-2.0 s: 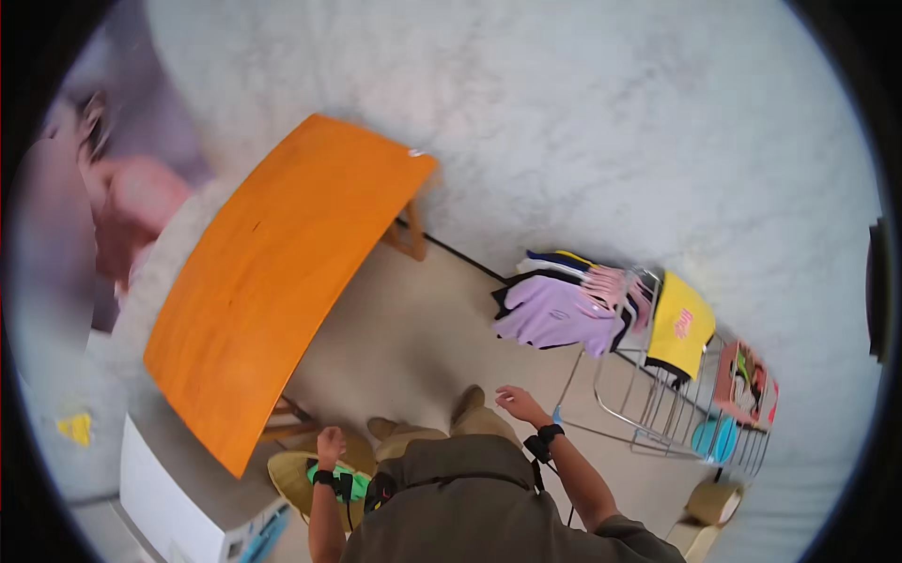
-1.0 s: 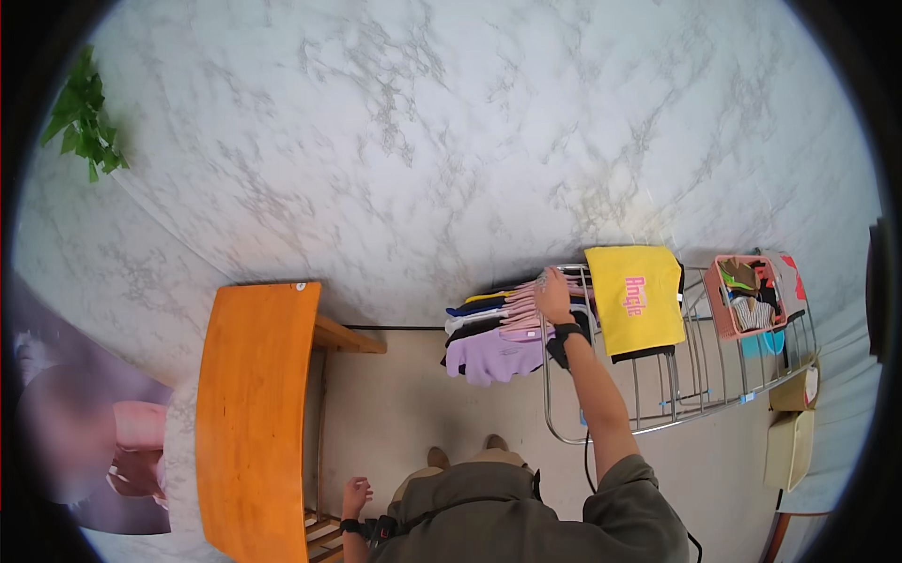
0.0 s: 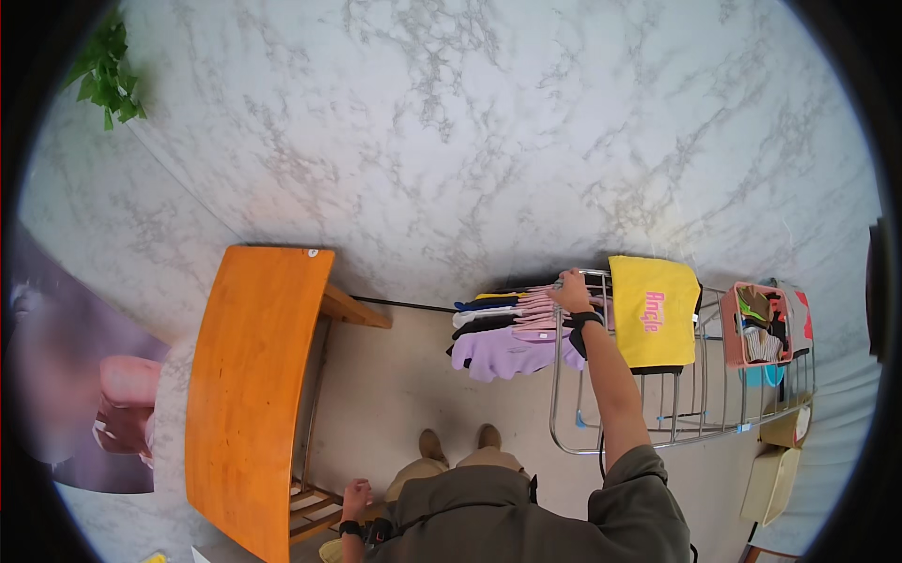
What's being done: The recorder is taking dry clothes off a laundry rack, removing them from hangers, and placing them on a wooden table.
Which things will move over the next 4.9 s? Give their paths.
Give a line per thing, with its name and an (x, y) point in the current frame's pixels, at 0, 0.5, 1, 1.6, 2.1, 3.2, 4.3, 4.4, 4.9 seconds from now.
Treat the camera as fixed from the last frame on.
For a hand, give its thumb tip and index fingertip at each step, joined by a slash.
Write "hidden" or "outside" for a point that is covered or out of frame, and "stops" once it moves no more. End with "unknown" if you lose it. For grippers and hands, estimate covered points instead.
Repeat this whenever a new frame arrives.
lavender shirt: (507, 353) (508, 365) (511, 381) (506, 398) (504, 408) (518, 398) (507, 394) (509, 394) (500, 400)
dark navy shirt: hidden hidden hidden hidden hidden (495, 379) (511, 389) stops
bunch of shirts on hangers: (521, 305) (522, 323) (518, 342) (517, 358) (519, 367) (528, 355) stops
left hand: (366, 485)/(367, 482) (366, 480)/(366, 476) (363, 470)/(364, 466) (365, 461)/(367, 458) (385, 421)/(387, 416) (489, 400)/(493, 394) (481, 382)/(486, 376) (481, 382)/(486, 377) (473, 394)/(479, 386)
right hand: (549, 294)/(562, 278) (554, 318)/(557, 292) (555, 337)/(558, 308) (555, 356)/(559, 329) (551, 366)/(556, 341) (570, 329)/(567, 325) (570, 319)/(567, 317) (567, 321)/(566, 318) (565, 366)/(566, 357)

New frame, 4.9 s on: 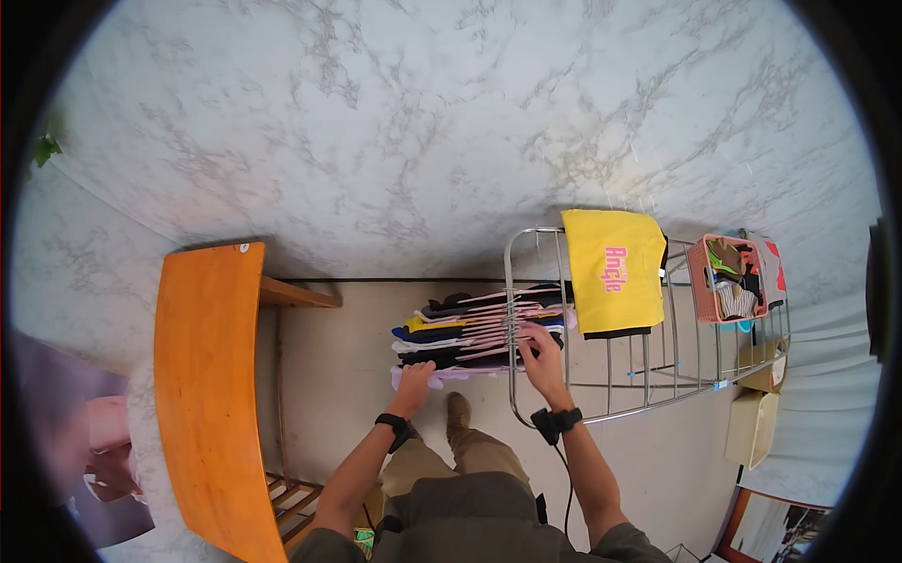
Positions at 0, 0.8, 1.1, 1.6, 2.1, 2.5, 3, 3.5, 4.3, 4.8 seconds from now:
lavender shirt: (459, 374) (438, 387) (415, 411) (404, 418) (338, 406) (320, 412) (336, 431) (339, 460) (335, 429) (142, 399)
pink hanger: (486, 369) (464, 390) (434, 421) (407, 437) (317, 435) (279, 436) (232, 424) (189, 411) (289, 483) (258, 419)
left hand: (427, 377)/(433, 369) (405, 398)/(404, 392) (405, 424)/(390, 412) (350, 416)/(348, 407) (241, 396)/(248, 397) (230, 390)/(229, 390) (266, 420)/(270, 408) (311, 510)/(327, 481) (283, 467)/(284, 446) (120, 447)/(104, 438)
right hand: (520, 343)/(520, 332) (477, 391)/(476, 383) (445, 419)/(444, 412) (424, 446)/(430, 439) (367, 448)/(369, 437) (323, 465)/(327, 454) (304, 463)/(302, 456) (273, 489)/(278, 478) (365, 544)/(332, 524) (317, 463)/(320, 451)

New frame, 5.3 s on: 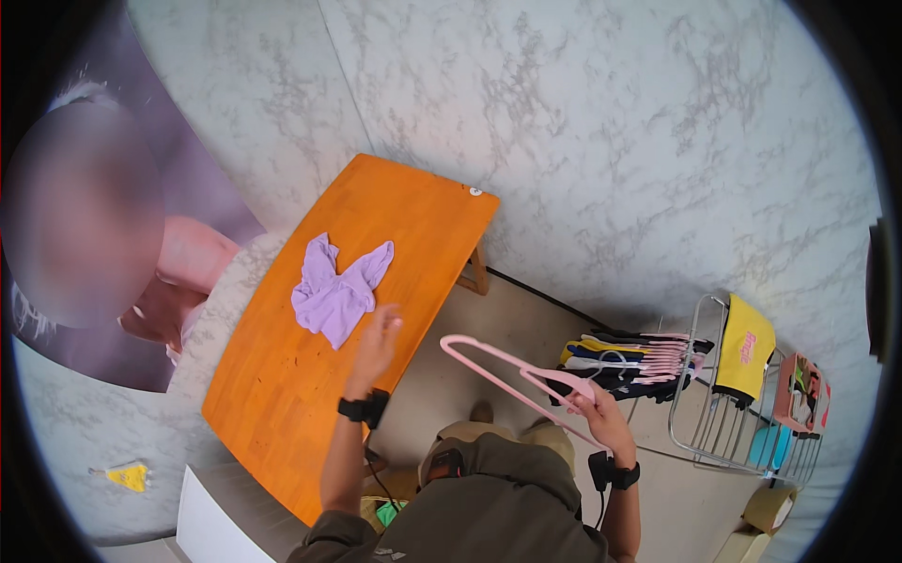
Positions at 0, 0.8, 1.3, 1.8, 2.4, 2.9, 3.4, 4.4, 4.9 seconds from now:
dark navy shirt: (631, 390) (631, 390) (631, 390) (631, 390) (631, 390) (631, 390) (633, 384) (666, 370) (673, 369)
pink hanger: (533, 384) (618, 416) (626, 434) (637, 433) (660, 423) stops
pink hanger: hidden hidden hidden hidden hidden (624, 382) (632, 388) (622, 361) (639, 357)
left hand: (398, 324)/(394, 309) (576, 413)/(569, 412) (584, 433)/(583, 428) (531, 422)/(529, 416) (526, 415)/(524, 409) (507, 414)/(504, 408) (515, 416)/(512, 406) (566, 354)/(567, 332) (550, 372)/(568, 359)
right hand: (580, 397)/(575, 396) (635, 416)/(634, 417) (649, 421)/(643, 420) (647, 431)/(641, 429) (617, 439)/(622, 436) (633, 377)/(633, 379) (629, 381)/(625, 381) (626, 354)/(613, 354) (653, 345)/(638, 354)

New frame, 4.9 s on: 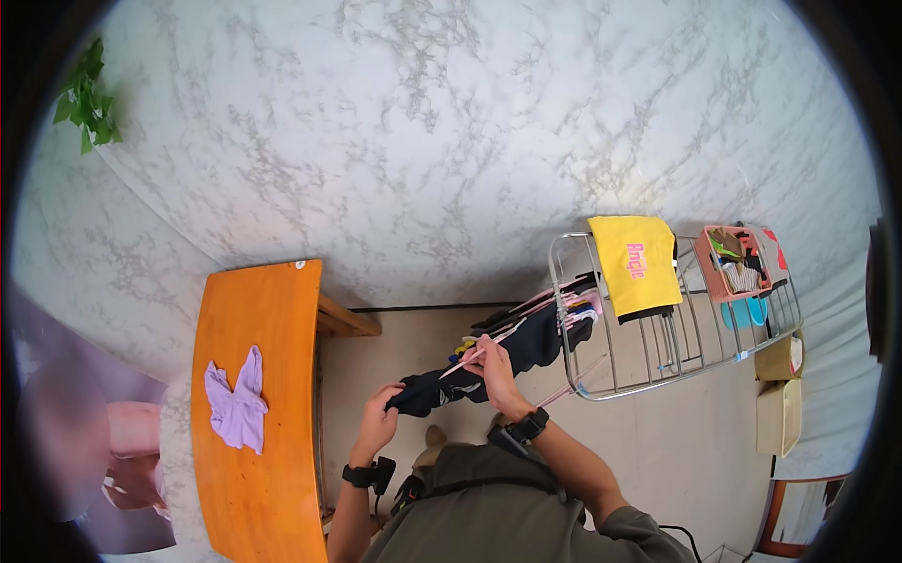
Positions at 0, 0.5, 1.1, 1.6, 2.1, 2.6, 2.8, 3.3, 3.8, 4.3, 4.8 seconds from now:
dark navy shirt: (472, 376) (465, 379) (425, 353) (400, 377) (399, 392) (276, 403) (197, 428) (156, 483) (249, 479) (255, 472) (255, 472)
pink hanger: (476, 355) (469, 373) (450, 387) (487, 425) (505, 436) (420, 410) (361, 412) (263, 451) (258, 456) (280, 444) (357, 390)
left hand: (393, 410)/(402, 392) (388, 447)/(403, 420) (399, 434)/(412, 402) (378, 388)/(352, 345) (370, 393)/(351, 355) (248, 421)/(235, 400) (181, 449)/(165, 428) (132, 477)/(117, 465) (257, 471)/(246, 465) (298, 455)/(289, 446) (377, 465)/(371, 446)
right hand: (485, 337)/(474, 353) (475, 361)/(459, 379) (471, 327)/(469, 354) (465, 384)/(490, 407) (478, 406)/(506, 430) (489, 384)/(495, 415) (432, 379)/(438, 408) (310, 421)/(347, 447) (300, 432)/(330, 454) (316, 420)/(342, 442) (384, 386)/(378, 396)

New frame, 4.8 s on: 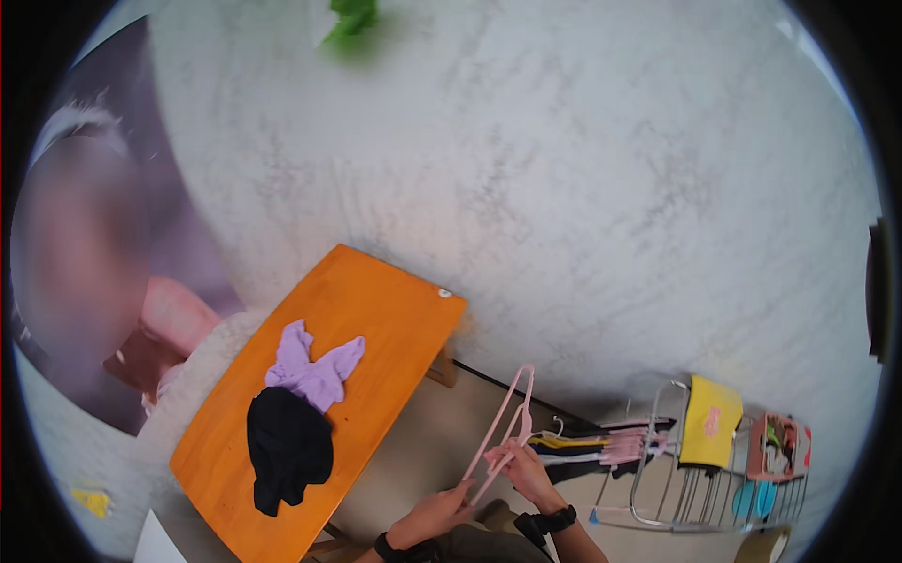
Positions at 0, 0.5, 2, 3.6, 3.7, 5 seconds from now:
black shirt: hidden (582, 470) (582, 470) (553, 467) (549, 466) (435, 441)
pink hanger: (502, 436) (588, 480) (584, 492) (627, 495) (627, 495) hidden
pink hanger: hidden hidden hidden (576, 464) (574, 465) (458, 422)
left hand: (475, 507)/(474, 488) (508, 491)/(518, 484) (515, 496)/(518, 482) (522, 480)/(510, 446) (525, 478)/(511, 443) (375, 458)/(368, 439)
right hand: (515, 443)/(504, 448) (566, 471)/(555, 472) (584, 489)/(577, 489) (566, 462)/(560, 463) (560, 464)/(555, 465) (454, 417)/(461, 411)

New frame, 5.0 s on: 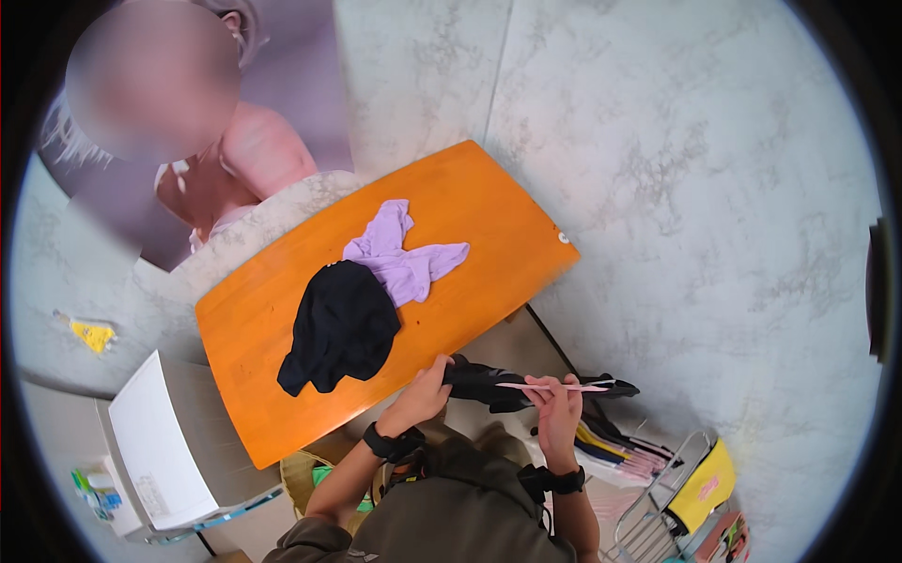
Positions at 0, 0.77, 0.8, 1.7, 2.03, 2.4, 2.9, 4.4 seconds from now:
black shirt: (507, 387) (509, 360) (506, 364) (455, 372) (339, 326) (220, 296) (331, 272) (344, 298)
pink hanger: (555, 387) (541, 385) (546, 388) (572, 444) (569, 402) (554, 370) (543, 377) (540, 378)
left hand: (449, 386)/(451, 363) (444, 424)/(466, 416) (445, 424)/(466, 416) (409, 356)/(403, 327) (283, 294)/(267, 273) (180, 181)/(168, 156) (317, 245)/(316, 233) (487, 397)/(493, 390)
right hand: (556, 382)/(562, 377) (592, 320)/(588, 330) (595, 320)/(590, 329) (589, 430)/(595, 425) (629, 427)/(629, 425) (573, 390)/(574, 396) (561, 356)/(556, 370) (583, 340)/(571, 356)

